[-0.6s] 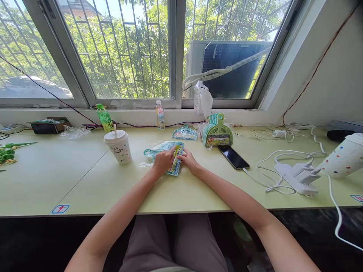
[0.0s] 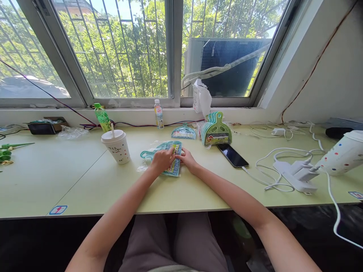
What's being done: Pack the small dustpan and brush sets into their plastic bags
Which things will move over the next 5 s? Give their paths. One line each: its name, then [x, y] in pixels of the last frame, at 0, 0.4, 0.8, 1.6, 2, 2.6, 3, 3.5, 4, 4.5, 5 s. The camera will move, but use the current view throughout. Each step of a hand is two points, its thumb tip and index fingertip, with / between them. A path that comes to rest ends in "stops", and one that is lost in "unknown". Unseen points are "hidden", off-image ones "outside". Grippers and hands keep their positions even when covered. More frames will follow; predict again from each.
bagged teal dustpan and brush set: [168, 155] [171, 154] [172, 151] [178, 148] [180, 142] [180, 141] [178, 141] [178, 142] [177, 142] [177, 144] [169, 143]
left hand: [174, 154]/[173, 149] [173, 155]/[176, 147] [175, 156]/[177, 149] [176, 152]/[173, 139] [175, 149]/[177, 149] [172, 148]/[173, 146] [171, 152]/[171, 149] [172, 151]/[171, 148] [171, 152]/[170, 149] [173, 151]/[171, 149] [162, 149]/[162, 145]
right hand: [173, 156]/[175, 150] [175, 154]/[178, 147] [177, 151]/[180, 146] [182, 149]/[186, 144] [186, 146]/[192, 142] [186, 146]/[192, 142] [182, 149]/[188, 144] [182, 149]/[188, 146] [181, 150]/[188, 147] [180, 151]/[188, 147] [188, 145]/[184, 143]

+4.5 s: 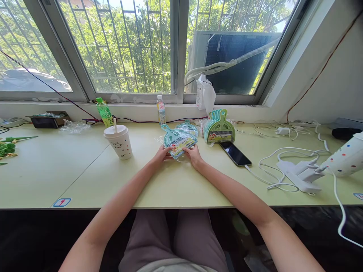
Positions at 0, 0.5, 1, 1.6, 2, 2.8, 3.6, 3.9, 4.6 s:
bagged teal dustpan and brush set: [179, 141] [171, 139] [173, 142] [176, 143] [182, 137] [207, 134] [224, 129] [223, 130] [219, 130]
left hand: [175, 148]/[173, 146] [164, 146]/[164, 142] [164, 148]/[167, 144] [171, 150]/[172, 143] [177, 153]/[170, 136] [182, 152]/[182, 147] [182, 156]/[183, 157] stops
right hand: [182, 148]/[190, 144] [190, 142]/[186, 140] [189, 142]/[186, 142] [188, 143]/[190, 138] [192, 141]/[195, 138] [217, 141]/[218, 136] [232, 136]/[235, 133] [233, 137]/[238, 132] [232, 138]/[235, 137]

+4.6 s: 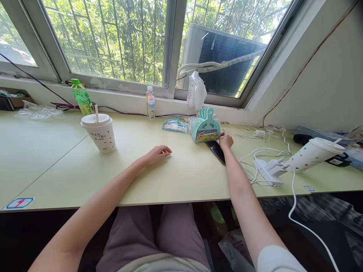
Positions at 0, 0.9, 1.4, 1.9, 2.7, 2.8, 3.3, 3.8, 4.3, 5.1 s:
teal dustpan: [175, 125] [174, 124] [165, 136] [162, 142] [162, 130] [165, 133] [166, 140] [169, 147] [184, 129] [167, 140]
small teal hand brush: [175, 125] [174, 123] [165, 134] [162, 140] [162, 129] [164, 132] [166, 140] [169, 147] [183, 130] [166, 140]
yellow printed label card: [175, 128] [173, 127] [161, 140] [159, 146] [167, 137] [170, 139] [173, 141] [174, 145] [189, 130] [174, 141]
clear plastic bag: [175, 125] [174, 124] [164, 136] [162, 142] [163, 130] [165, 133] [164, 136] [157, 143] [148, 134] [141, 127]
left hand: [171, 153]/[171, 155] [166, 150]/[167, 151] [151, 141]/[154, 139] [149, 135]/[149, 138] [160, 146]/[160, 139] [161, 146]/[163, 141] [147, 130]/[151, 137] [154, 138]/[154, 141] [139, 134]/[140, 136] [159, 137]/[157, 140]
right hand: [218, 137]/[221, 136] [175, 139]/[174, 130] [170, 147]/[166, 142] [168, 150]/[164, 152] [173, 140]/[173, 139] [173, 141]/[175, 138] [176, 142]/[178, 136] [177, 145]/[175, 138] [191, 133]/[194, 129] [176, 142]/[177, 139]

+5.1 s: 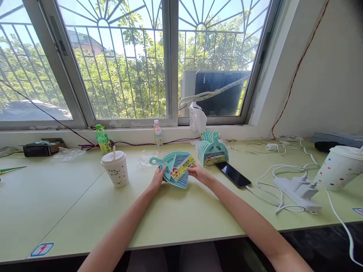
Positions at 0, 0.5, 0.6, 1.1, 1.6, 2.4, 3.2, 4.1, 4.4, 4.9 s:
teal dustpan: [176, 167] [169, 170] [170, 170] [181, 184] [167, 177] [167, 177] [189, 191] [191, 198] [190, 200] [183, 201]
small teal hand brush: [175, 167] [170, 170] [171, 170] [180, 185] [198, 182] [200, 181] [189, 189] [190, 194] [189, 196] [189, 198]
yellow printed label card: [182, 168] [196, 167] stops
left hand: [168, 165]/[167, 168] [159, 162]/[161, 167] [160, 162]/[162, 166] [173, 167]/[177, 168] [157, 167]/[156, 173] [155, 171]/[155, 174] [169, 179]/[175, 169] [174, 181]/[180, 177] [174, 180]/[180, 175] [170, 178]/[175, 176]
right hand: [185, 168]/[186, 164] [197, 168]/[196, 160] [194, 166]/[195, 155] [177, 169]/[178, 173] [195, 166]/[196, 170] [194, 173]/[195, 171] [181, 178]/[184, 177] [180, 181]/[183, 180] [179, 183]/[184, 182] [177, 187]/[182, 184]

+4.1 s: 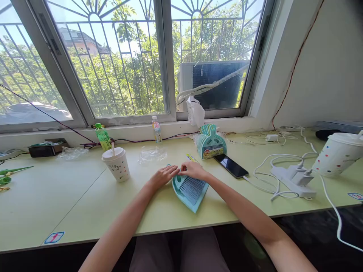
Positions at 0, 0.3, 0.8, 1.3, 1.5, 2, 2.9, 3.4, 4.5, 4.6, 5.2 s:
teal dustpan: [189, 190] [189, 191] [182, 193] [184, 187] [185, 186] [186, 183] [177, 169] [167, 161] [168, 163] [170, 164] [172, 164]
small teal hand brush: [188, 186] [188, 188] [188, 190] [185, 187] [185, 186] [186, 183] [177, 169] [167, 161] [168, 163] stops
yellow printed label card: [192, 158] [192, 158] [192, 158] [192, 158] [192, 158] [192, 158] [187, 158] [186, 159] [190, 158] [190, 157] [174, 169]
left hand: [173, 174]/[179, 171] [173, 173]/[179, 168] [169, 171]/[174, 170] [169, 171]/[175, 168] [169, 172]/[174, 169] [169, 172]/[174, 169] [172, 167]/[172, 165] [165, 163]/[161, 160] [166, 163]/[163, 161] [167, 164]/[164, 161] [170, 166]/[166, 161]
right hand: [178, 174]/[181, 173] [178, 176]/[183, 175] [175, 180]/[180, 177] [175, 175]/[178, 174] [175, 175]/[179, 173] [176, 175]/[179, 174] [186, 156]/[186, 158] [187, 166]/[182, 166] [189, 153]/[188, 153] [188, 153]/[187, 151] [177, 172]/[170, 166]

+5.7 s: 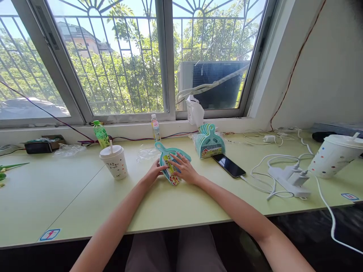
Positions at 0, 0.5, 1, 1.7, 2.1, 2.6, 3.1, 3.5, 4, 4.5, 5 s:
yellow printed label card: [173, 172] [175, 166] [176, 165] [175, 164] [175, 164] [175, 164] [175, 163] [175, 163] [177, 163] stops
left hand: [170, 166]/[168, 158] [170, 166]/[168, 158] [171, 164]/[166, 156] [170, 166]/[165, 156] [169, 166]/[163, 156] [168, 164]/[161, 155] [168, 164]/[162, 155] [168, 164]/[162, 156] [156, 154]/[156, 152] [159, 164]/[159, 164] [160, 166]/[159, 163]
right hand: [172, 173]/[167, 161] [173, 167]/[174, 154] [175, 163]/[180, 150] [180, 159]/[191, 149] [179, 163]/[190, 151] [180, 163]/[189, 151] [177, 161]/[179, 158] [177, 161]/[179, 160] [179, 161]/[181, 159] stops

